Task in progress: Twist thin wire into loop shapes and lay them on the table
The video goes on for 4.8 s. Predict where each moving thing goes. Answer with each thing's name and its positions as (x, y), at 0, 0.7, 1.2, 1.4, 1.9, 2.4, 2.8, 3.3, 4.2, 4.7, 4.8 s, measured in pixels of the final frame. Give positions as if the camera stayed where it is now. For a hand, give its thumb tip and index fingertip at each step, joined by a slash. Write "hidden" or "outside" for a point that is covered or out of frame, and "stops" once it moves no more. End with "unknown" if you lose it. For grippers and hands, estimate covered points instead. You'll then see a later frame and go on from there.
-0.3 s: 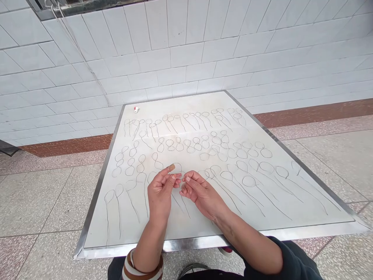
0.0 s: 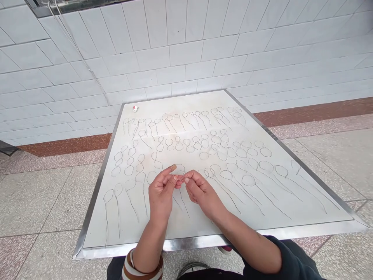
thin wire loop with tail: (181, 177) (180, 177) (174, 176) (169, 176) (151, 172) (151, 173) (154, 174) (179, 179) (174, 175) (180, 178) (184, 180)
left hand: (175, 175)/(174, 167) (180, 178)/(173, 165) (173, 176)/(161, 160) (167, 176)/(152, 159) (150, 173)/(136, 160) (150, 173)/(138, 161) (153, 174)/(140, 161) (176, 178)/(162, 163) (170, 176)/(158, 164) (175, 177)/(163, 163) (180, 178)/(168, 163)
right hand: (185, 178)/(184, 184) (183, 180)/(183, 185) (182, 183)/(176, 188) (180, 186)/(174, 190) (177, 196)/(175, 201) (183, 197)/(182, 204) (194, 201)/(193, 210) (184, 186)/(183, 188) (185, 185)/(182, 187) (191, 179)/(187, 175) (195, 175)/(189, 168)

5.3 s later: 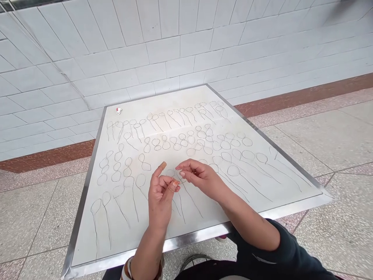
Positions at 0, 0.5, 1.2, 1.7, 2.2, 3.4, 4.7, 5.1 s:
thin wire loop with tail: (176, 180) (178, 183) (180, 183) (177, 183) (171, 180) (163, 182) (141, 179) (153, 181)
left hand: (175, 180)/(165, 164) (178, 183)/(169, 166) (179, 183)/(169, 165) (174, 183)/(166, 165) (164, 178)/(155, 164) (159, 177)/(148, 164) (140, 176)/(128, 166) (152, 178)/(143, 166)
right hand: (181, 173)/(177, 171) (180, 175)/(177, 175) (179, 176)/(177, 175) (178, 178)/(172, 181) (178, 175)/(175, 174) (167, 185)/(162, 190) (178, 205)/(175, 213) (168, 200)/(169, 201)

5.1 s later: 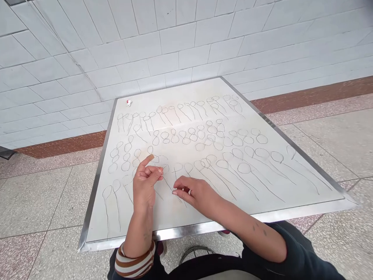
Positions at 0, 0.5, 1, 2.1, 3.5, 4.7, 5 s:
thin wire loop with tail: (162, 172) (168, 168) (174, 161) (186, 180) (187, 189) stops
thin twisted wire loop: (151, 152) (151, 152) (151, 152) (151, 152) (160, 155) (173, 168) (172, 170)
left hand: (162, 168)/(153, 156) (170, 164)/(160, 154) (161, 162)/(153, 153) (131, 164)/(124, 156) (135, 167)/(130, 157) (170, 171)/(167, 162) (170, 171)/(166, 163)
right hand: (177, 190)/(178, 191) (180, 180)/(179, 182) (189, 173)/(187, 176) (193, 182)/(199, 192) (168, 156)/(166, 157) (185, 170)/(179, 171) (184, 172)/(178, 172)

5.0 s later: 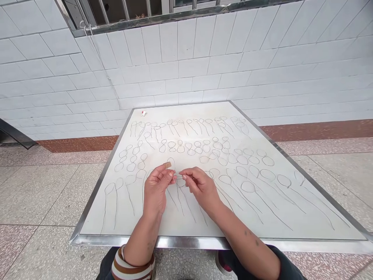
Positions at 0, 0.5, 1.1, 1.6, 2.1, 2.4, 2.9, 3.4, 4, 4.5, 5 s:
thin twisted wire loop: (174, 170) (177, 170) (179, 170) (187, 174) (188, 175) (187, 176) (187, 180) (187, 171) (181, 173) (165, 170) (167, 173)
left hand: (172, 172)/(169, 165) (173, 169)/(171, 163) (179, 172)/(174, 162) (188, 178)/(184, 164) (185, 183)/(185, 167) (181, 188)/(185, 171) (183, 188)/(187, 168) (180, 172)/(174, 158) (178, 171)/(169, 160) (166, 169)/(155, 155) (169, 172)/(154, 154)
right hand: (185, 176)/(180, 176) (189, 174)/(182, 175) (186, 175)/(185, 180) (190, 172)/(188, 173) (202, 173)/(192, 169) (208, 177)/(191, 173) (201, 182)/(190, 182) (194, 177)/(191, 178) (189, 183)/(183, 182) (190, 187)/(182, 187) (201, 180)/(194, 183)

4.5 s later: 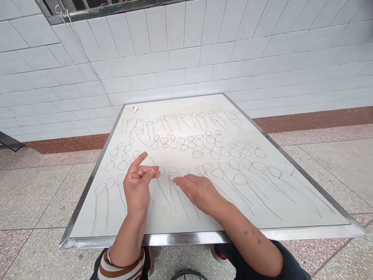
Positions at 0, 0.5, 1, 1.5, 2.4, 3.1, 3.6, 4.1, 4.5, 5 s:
thin twisted wire loop: (154, 168) (157, 171) (186, 181) (185, 179) (184, 177) (180, 179) (171, 175) (172, 174) (170, 173) (183, 184)
left hand: (155, 167)/(144, 153) (157, 170)/(143, 151) (187, 180)/(171, 158) (186, 179)/(171, 159) (187, 181)/(175, 160) (180, 177)/(168, 162) (170, 173)/(158, 161) (172, 174)/(163, 163) (169, 173)/(161, 162) (182, 182)/(172, 164)
right hand: (182, 184)/(173, 184) (192, 177)/(185, 180) (189, 171)/(186, 174) (187, 173)/(189, 174) (186, 175)/(182, 169) (183, 177)/(183, 163) (178, 184)/(173, 179) (182, 185)/(169, 182) (181, 186)/(168, 180) (182, 183)/(174, 180)

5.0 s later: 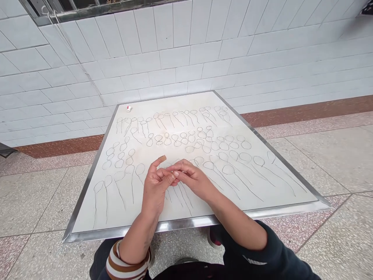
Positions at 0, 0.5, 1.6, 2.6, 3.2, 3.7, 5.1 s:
thin twisted wire loop: (176, 175) (176, 223) outside outside outside outside outside
left hand: (175, 173)/(166, 158) (177, 225)/(160, 189) (191, 266)/(178, 219) (274, 268)/(249, 212) (189, 274)/(177, 221) (135, 257)/(132, 212) outside/(132, 225)
right hand: (175, 174)/(168, 172) (174, 211)/(173, 213) (185, 254)/(186, 259) (263, 234)/(257, 240) (189, 241)/(183, 243) (145, 247)/(139, 243) outside

